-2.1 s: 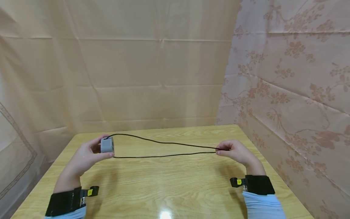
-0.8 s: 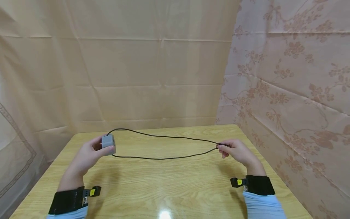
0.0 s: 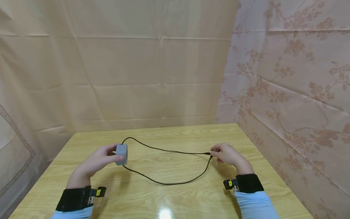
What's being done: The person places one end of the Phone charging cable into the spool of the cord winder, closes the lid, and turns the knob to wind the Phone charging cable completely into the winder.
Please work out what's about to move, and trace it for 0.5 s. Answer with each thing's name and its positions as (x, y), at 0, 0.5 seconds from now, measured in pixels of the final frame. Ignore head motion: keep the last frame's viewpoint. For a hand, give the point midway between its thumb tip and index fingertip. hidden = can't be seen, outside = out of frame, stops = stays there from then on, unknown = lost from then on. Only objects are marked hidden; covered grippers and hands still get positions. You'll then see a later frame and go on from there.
gray hexagonal cord winder: (121, 154) (130, 146)
black phone charging cable: (163, 150) (155, 141)
left hand: (124, 150) (131, 142)
right hand: (211, 152) (206, 139)

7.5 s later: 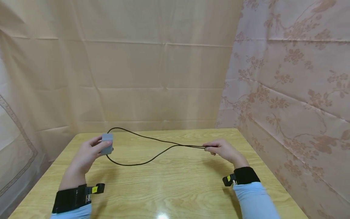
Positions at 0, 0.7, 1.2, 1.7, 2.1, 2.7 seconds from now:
right hand: (205, 147) (219, 138) (221, 144) (219, 147) (221, 146) (223, 144)

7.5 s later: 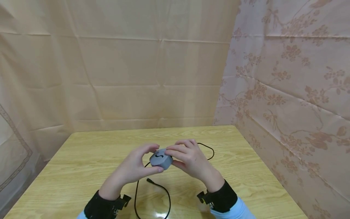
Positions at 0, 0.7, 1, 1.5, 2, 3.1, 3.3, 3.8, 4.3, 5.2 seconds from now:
gray hexagonal cord winder: (161, 159) (164, 157) (163, 159) (163, 157) (157, 148) (158, 149) (158, 150) (162, 155) (163, 158) (165, 153)
black phone charging cable: (167, 192) (166, 186) (166, 186) (165, 185) (143, 171) (153, 170) (153, 169) (156, 173) (157, 175) (164, 175)
left hand: (163, 159) (162, 161) (162, 162) (161, 159) (155, 149) (154, 147) (155, 148) (160, 151) (162, 155) (163, 150)
right hand: (168, 158) (171, 156) (170, 157) (171, 155) (183, 140) (174, 145) (173, 146) (168, 153) (167, 159) (168, 154)

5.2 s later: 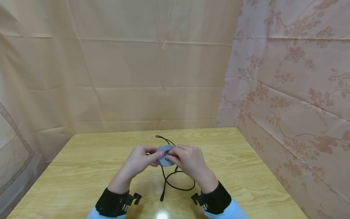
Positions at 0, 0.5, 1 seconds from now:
gray hexagonal cord winder: (166, 156) (167, 150) (168, 148)
black phone charging cable: (165, 178) (165, 170) (165, 167)

